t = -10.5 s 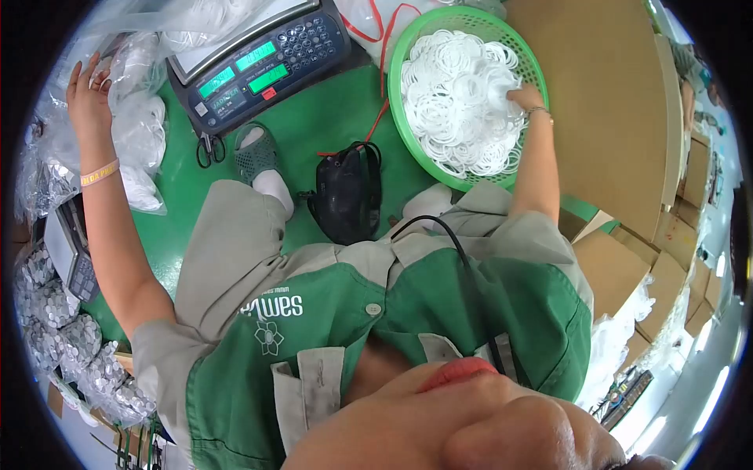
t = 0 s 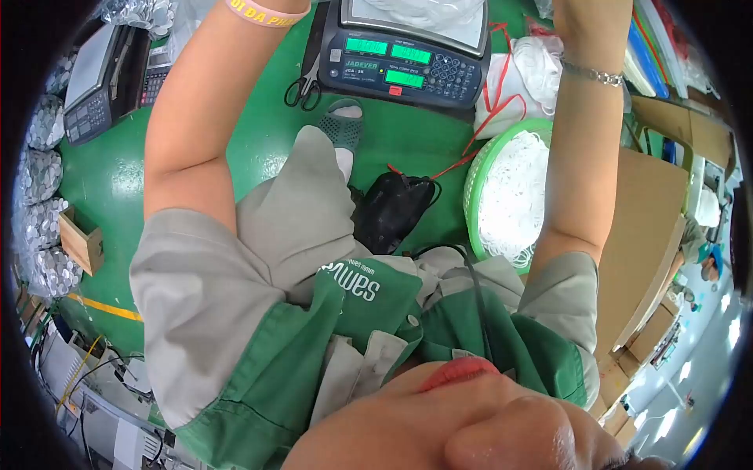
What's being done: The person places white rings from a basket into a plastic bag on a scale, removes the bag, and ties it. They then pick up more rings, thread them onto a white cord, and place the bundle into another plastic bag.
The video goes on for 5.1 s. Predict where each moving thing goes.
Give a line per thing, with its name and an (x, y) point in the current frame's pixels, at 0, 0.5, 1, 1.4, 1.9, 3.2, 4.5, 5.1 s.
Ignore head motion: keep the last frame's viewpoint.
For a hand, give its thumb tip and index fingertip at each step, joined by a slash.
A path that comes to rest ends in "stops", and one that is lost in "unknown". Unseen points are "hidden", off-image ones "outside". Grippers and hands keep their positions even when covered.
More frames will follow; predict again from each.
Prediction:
clear plastic bag filled with white rings: (418, 12) (418, 12) (418, 12) (418, 12) (418, 12) (418, 12) outside outside
bundle of white rings: hidden hidden hidden (650, 235) (629, 233) (631, 222) outside hidden
single white ring: hidden hidden hidden (680, 293) (661, 250) (616, 225) hidden hidden

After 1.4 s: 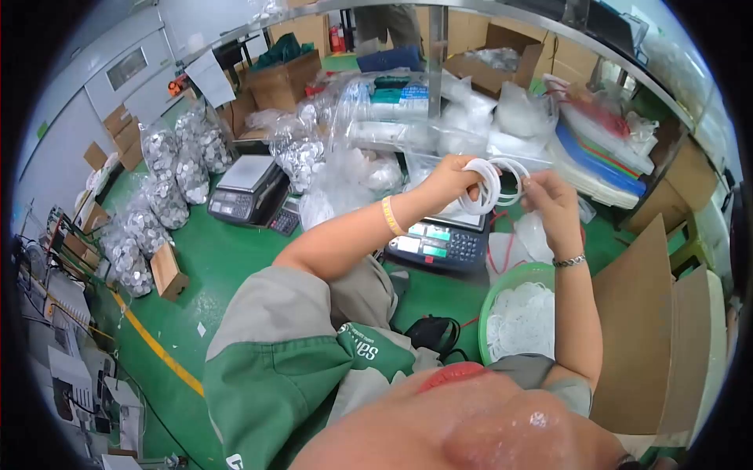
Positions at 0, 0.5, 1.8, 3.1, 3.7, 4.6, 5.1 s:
clear plastic bag filled with white rings: (426, 179) (426, 179) (426, 179) (447, 177) (437, 187) hidden hidden
bundle of white rings: (480, 186) (484, 199) (535, 224) (424, 138) hidden hidden hidden
single white ring: (508, 181) (516, 196) (555, 252) hidden hidden hidden hidden
left hand: (483, 177)/(497, 175) (495, 186)/(501, 183) (561, 221)/(562, 218) (427, 127)/(426, 122) (366, 121)/(362, 117) unknown
right hand: (529, 180)/(526, 183) (534, 193)/(532, 197) (561, 253)/(560, 247) (567, 244)/(570, 243) (579, 265)/(581, 264) unknown

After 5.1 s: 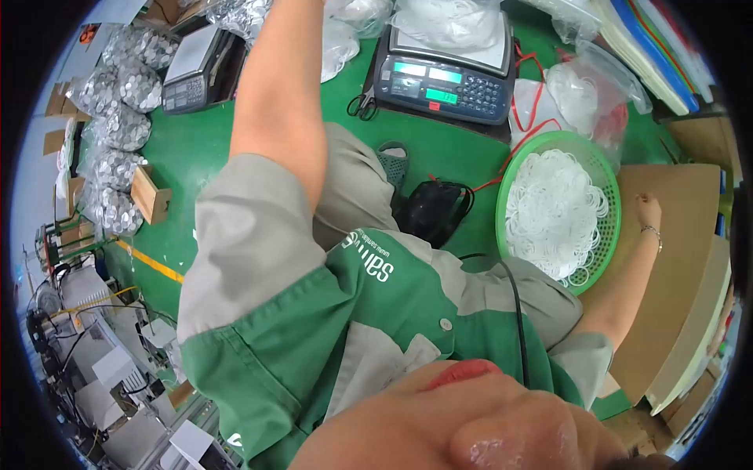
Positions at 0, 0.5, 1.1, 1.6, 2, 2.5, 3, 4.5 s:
clear plastic bag filled with white rings: hidden (301, 54) (291, 78) (311, 49) stops
bundle of white rings: hidden hidden outside outside hidden hidden hidden (584, 120)
clear plastic bag: (532, 112) (532, 112) (532, 112) (532, 112) (532, 112) (537, 102) (573, 95) (532, 156)

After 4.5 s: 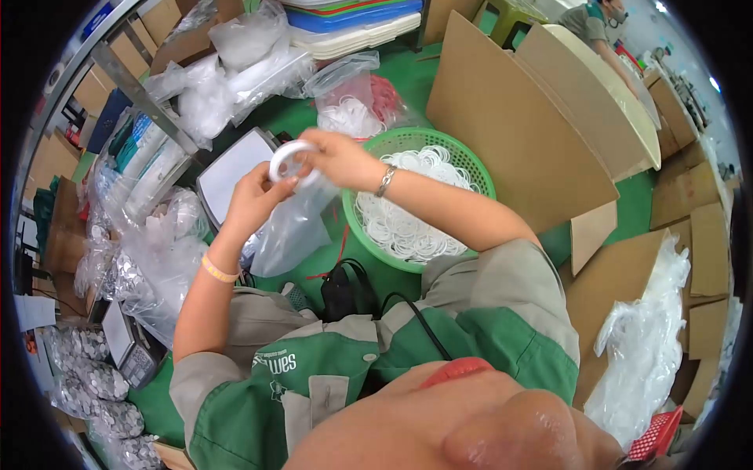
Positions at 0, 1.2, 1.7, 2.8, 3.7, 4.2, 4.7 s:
bundle of white rings: (294, 163) (339, 201) (354, 192) (462, 212) (426, 218) (396, 235) (437, 205)
clear plastic bag: (288, 223) (282, 247) (286, 236) (276, 196) (305, 204) (305, 207) (302, 211)
left hand: (290, 180)/(288, 173) (291, 204)/(279, 205) (267, 196)/(257, 182) (218, 195)/(223, 168) (250, 187)/(262, 172) (251, 184)/(263, 163) (248, 196)/(260, 158)
right hand: (298, 158)/(296, 156) (303, 200)/(292, 181) (317, 202)/(297, 165) (453, 216)/(465, 198) (423, 221)/(430, 215) (400, 242)/(403, 221) (438, 208)/(436, 190)

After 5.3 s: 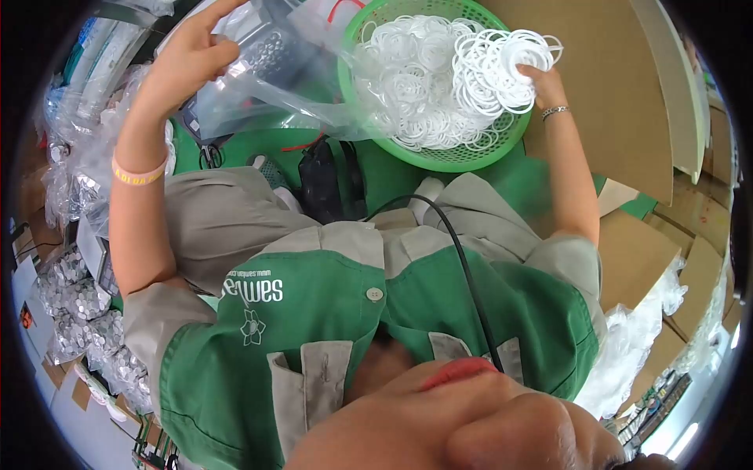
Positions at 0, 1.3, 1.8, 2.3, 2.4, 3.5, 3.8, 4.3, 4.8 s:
bundle of white rings: (504, 70) (301, 100) (327, 90) (338, 74) (335, 73) (328, 77) (325, 78) (325, 85) (324, 87)
clear plastic bag: (294, 76) (303, 97) (315, 70) (318, 62) (317, 61) (308, 65) (306, 66) (301, 72) (299, 73)
bundle of white rings: hidden hidden hidden hidden hidden (430, 127) (427, 115) (481, 82) (488, 66)
left hand: (227, 51)/(252, 7) (328, 66)/outside (264, 46)/outside (244, 32)/outside (242, 32)/outside (230, 33)/outside (229, 33)/outside (226, 43)/(257, 3) (223, 43)/(255, 4)
right hand: (517, 67)/(521, 53) (296, 115)/(287, 96) (396, 10)/(384, 15) (471, 138)/(474, 101) (469, 136)/(471, 97) (427, 124)/(437, 117) (426, 113)/(430, 96) (495, 81)/(488, 69) (502, 68)/(492, 63)

